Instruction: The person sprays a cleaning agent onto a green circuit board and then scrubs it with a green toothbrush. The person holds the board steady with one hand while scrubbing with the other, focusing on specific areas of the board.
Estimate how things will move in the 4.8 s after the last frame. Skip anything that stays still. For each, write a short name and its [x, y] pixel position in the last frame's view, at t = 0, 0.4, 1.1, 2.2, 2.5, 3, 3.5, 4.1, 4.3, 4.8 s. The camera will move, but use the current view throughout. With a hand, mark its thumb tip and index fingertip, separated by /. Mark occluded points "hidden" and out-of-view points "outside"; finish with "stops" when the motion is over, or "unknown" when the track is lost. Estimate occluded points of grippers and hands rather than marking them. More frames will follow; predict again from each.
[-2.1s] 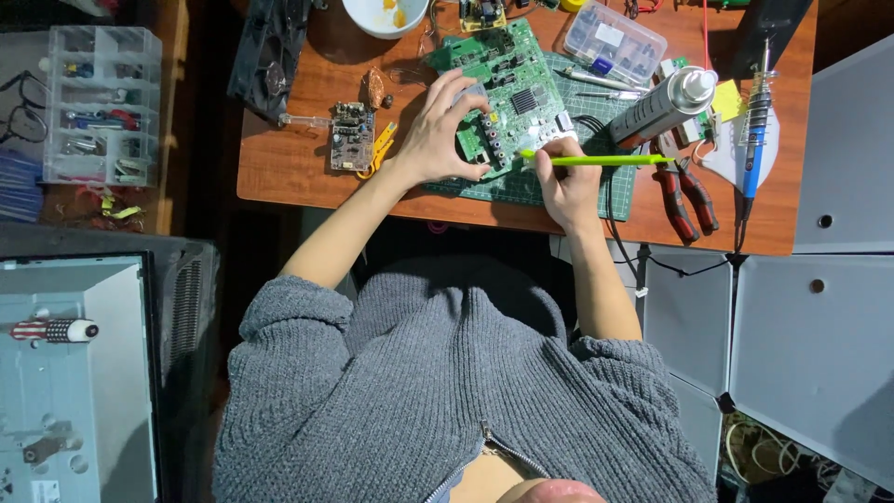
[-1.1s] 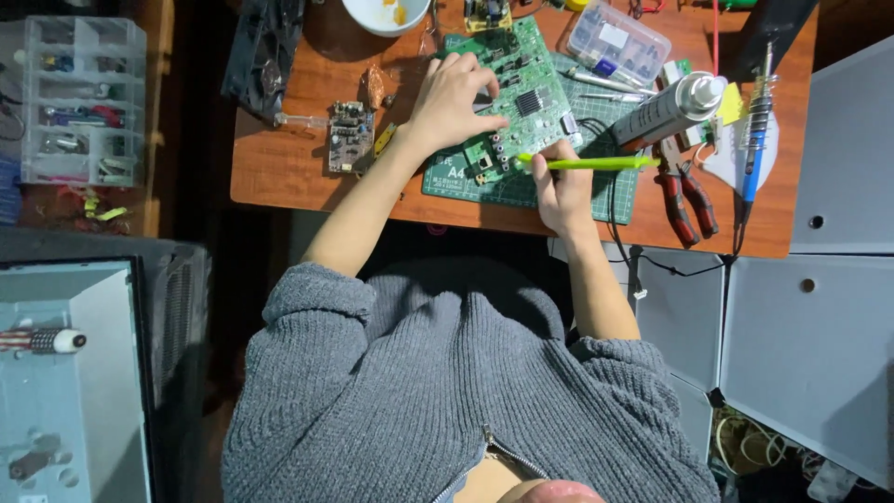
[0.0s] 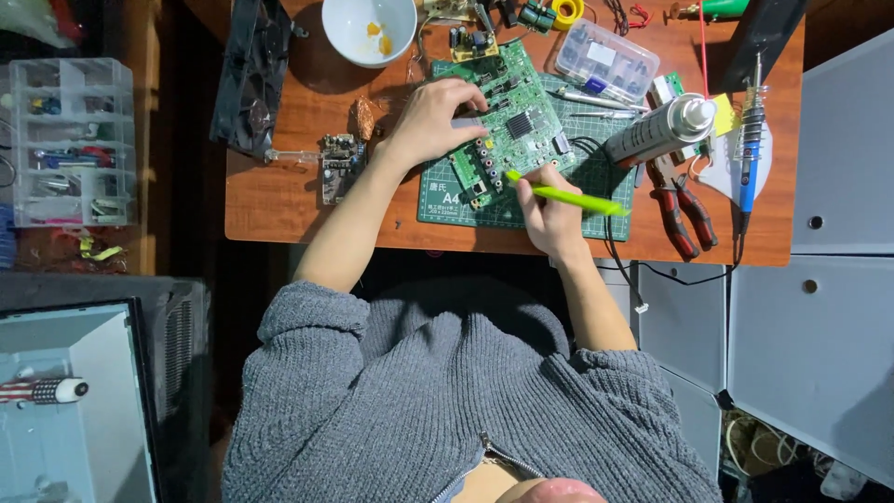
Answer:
lime green toothbrush: [566, 196] [574, 199] [578, 200] [575, 200] [571, 201] [572, 202] [583, 200] [578, 201] [588, 197] [602, 189]
left hand: [489, 134]/[484, 112] [487, 132]/[492, 95] [490, 131]/[491, 98] [489, 129]/[491, 96] [490, 130]/[493, 94] [490, 130]/[492, 95] [490, 130]/[492, 95] [521, 167]/[515, 111] [523, 189]/[526, 122] [514, 193]/[528, 123]
right hand: [521, 181]/[530, 192] [526, 181]/[527, 186] [532, 181]/[535, 192] [532, 175]/[535, 184] [533, 176]/[533, 182] [532, 177]/[531, 182] [538, 177]/[535, 184] [536, 176]/[535, 177] [546, 175]/[544, 186] [558, 176]/[557, 190]

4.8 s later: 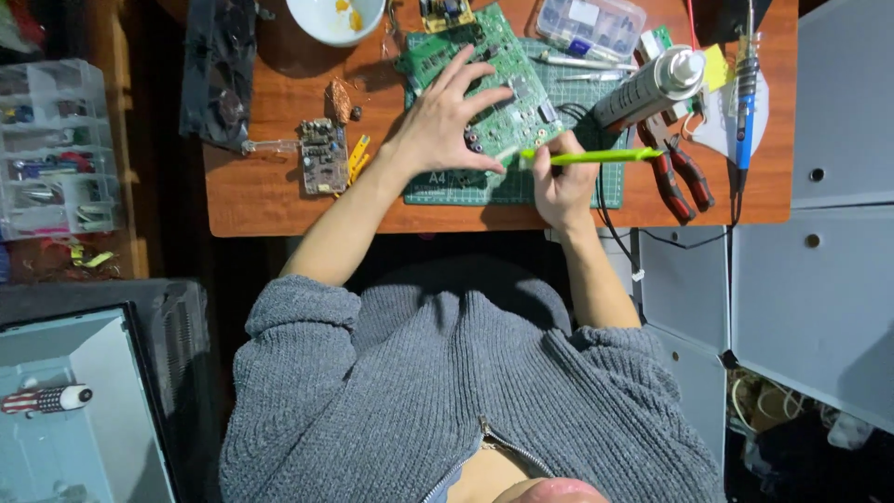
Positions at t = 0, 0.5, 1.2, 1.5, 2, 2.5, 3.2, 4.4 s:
lime green toothbrush: [591, 156] [600, 154] [610, 154] [606, 155] [585, 167] [585, 167] [533, 138] [516, 140]
left hand: [501, 168]/[510, 92] [501, 173]/[511, 97] [500, 173]/[512, 99] [500, 173]/[513, 99] [498, 171]/[510, 100] [458, 129]/[470, 107] [466, 139]/[473, 91] [464, 134]/[472, 91]
right hand: [544, 146]/[545, 162] [554, 146]/[554, 160] [561, 139]/[558, 151] [564, 137]/[561, 150] [544, 140]/[542, 140] [534, 138]/[531, 143] [488, 134]/[500, 143] [469, 130]/[477, 135]

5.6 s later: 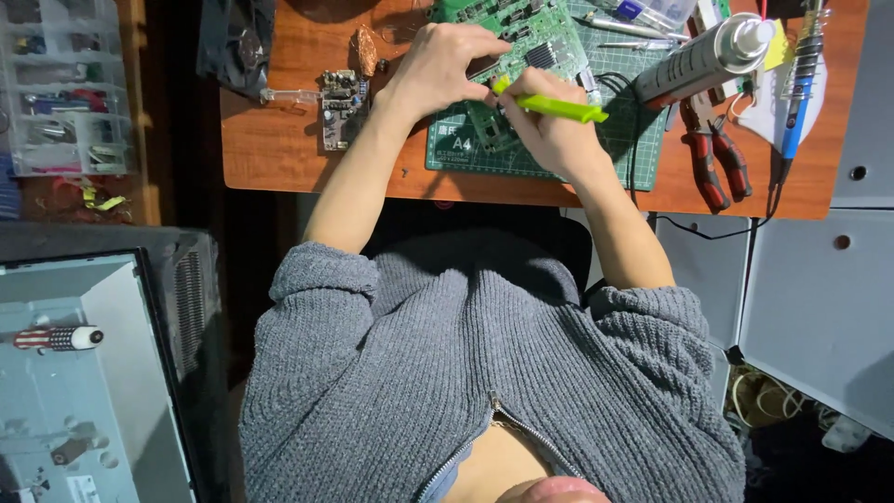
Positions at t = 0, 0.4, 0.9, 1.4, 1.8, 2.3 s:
lime green toothbrush: [550, 105] [559, 147] [551, 85] [586, 132] [583, 171] [639, 183]
left hand: [489, 94]/[506, 46] [494, 102]/[505, 46] [486, 76]/[505, 46] [486, 78]/[503, 53] [504, 109]/[514, 85] [531, 150]/[532, 116]
right hand: [505, 96]/[518, 105] [520, 134]/[532, 146] [514, 80]/[516, 90] [541, 125]/[547, 140] [532, 142]/[531, 145] [583, 143]/[577, 143]

